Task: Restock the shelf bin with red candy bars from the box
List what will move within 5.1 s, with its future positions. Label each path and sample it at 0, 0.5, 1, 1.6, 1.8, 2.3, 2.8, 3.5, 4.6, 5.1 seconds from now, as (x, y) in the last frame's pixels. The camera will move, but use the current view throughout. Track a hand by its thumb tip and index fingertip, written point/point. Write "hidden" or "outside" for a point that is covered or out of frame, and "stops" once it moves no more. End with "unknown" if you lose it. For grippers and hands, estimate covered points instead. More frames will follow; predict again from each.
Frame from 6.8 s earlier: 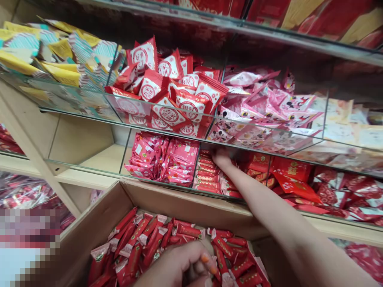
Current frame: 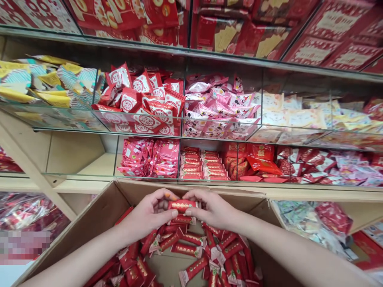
red candy bar: (182, 206) (180, 195) (180, 189) (179, 190) (179, 202) (178, 207) (180, 201) (191, 151) hidden hidden
red candy bar: (194, 269) (194, 269) (194, 269) (194, 269) (194, 269) (194, 269) (194, 269) (194, 269) (194, 269) outside
left hand: (176, 210)/(175, 203) (173, 200)/(171, 193) (166, 189)/(164, 190) (166, 192)/(162, 196) (177, 210)/(176, 193) (174, 199)/(168, 200) (169, 195)/(172, 191) (195, 231)/(190, 232) unknown
right hand: (188, 214)/(183, 204) (194, 197)/(193, 193) (197, 183)/(198, 191) (197, 185)/(201, 187) (193, 195)/(192, 197) (178, 223)/(182, 205) (184, 210)/(182, 197) (191, 150)/(192, 149) (190, 244)/(194, 242) outside/(201, 283)

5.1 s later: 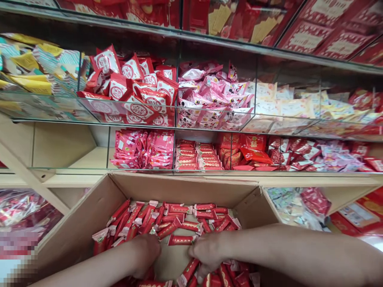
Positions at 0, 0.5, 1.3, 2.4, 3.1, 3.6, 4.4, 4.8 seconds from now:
red candy bar: (189, 270) (186, 255) (179, 201) (175, 186) (186, 147) (185, 148) hidden hidden
left hand: (144, 276)/(153, 274) (167, 255)/(174, 242) (175, 193)/(173, 217) (169, 190)/(169, 193) (185, 207)/(184, 208) (182, 217)/(181, 222) (190, 225)/(186, 232) (188, 231)/(189, 239)
right hand: outside/(196, 265) (196, 261)/(191, 250) (186, 191)/(186, 200) (190, 186)/(189, 182) (194, 148)/(193, 146) (188, 150)/(189, 148) unknown

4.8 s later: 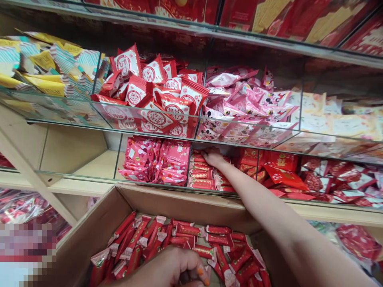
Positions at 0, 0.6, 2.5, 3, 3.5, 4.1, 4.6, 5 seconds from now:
red candy bar: hidden hidden hidden hidden hidden (196, 224) (196, 217) (200, 237)
right hand: (201, 152)/(202, 152) (197, 158)/(197, 156) (197, 154)/(198, 149) (203, 152)/(202, 153) outside (216, 234)/(208, 220) (218, 212)/(213, 210) (214, 220)/(211, 203)

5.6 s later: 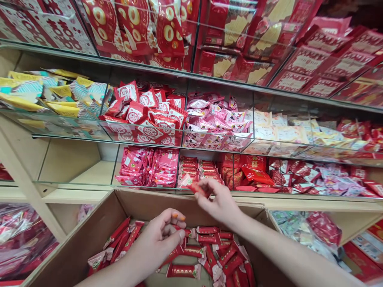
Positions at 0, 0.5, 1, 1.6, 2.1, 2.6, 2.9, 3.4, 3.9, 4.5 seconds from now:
red candy bar: (195, 188) (190, 163) (189, 164) hidden hidden hidden hidden hidden hidden hidden
red candy bar: hidden hidden hidden hidden hidden hidden (175, 224) (175, 212) (178, 209) (178, 207)
left hand: (185, 231)/(185, 223) (189, 245)/(189, 243) (188, 264)/(190, 261) outside unknown
right hand: (197, 195)/(196, 190) (188, 167)/(190, 166) (196, 164)/(195, 163) (196, 167)/(198, 167) (197, 159)/(195, 159) outside (177, 248)/(180, 240) (183, 225)/(185, 222) (186, 217)/(181, 203) (191, 202)/(191, 200)

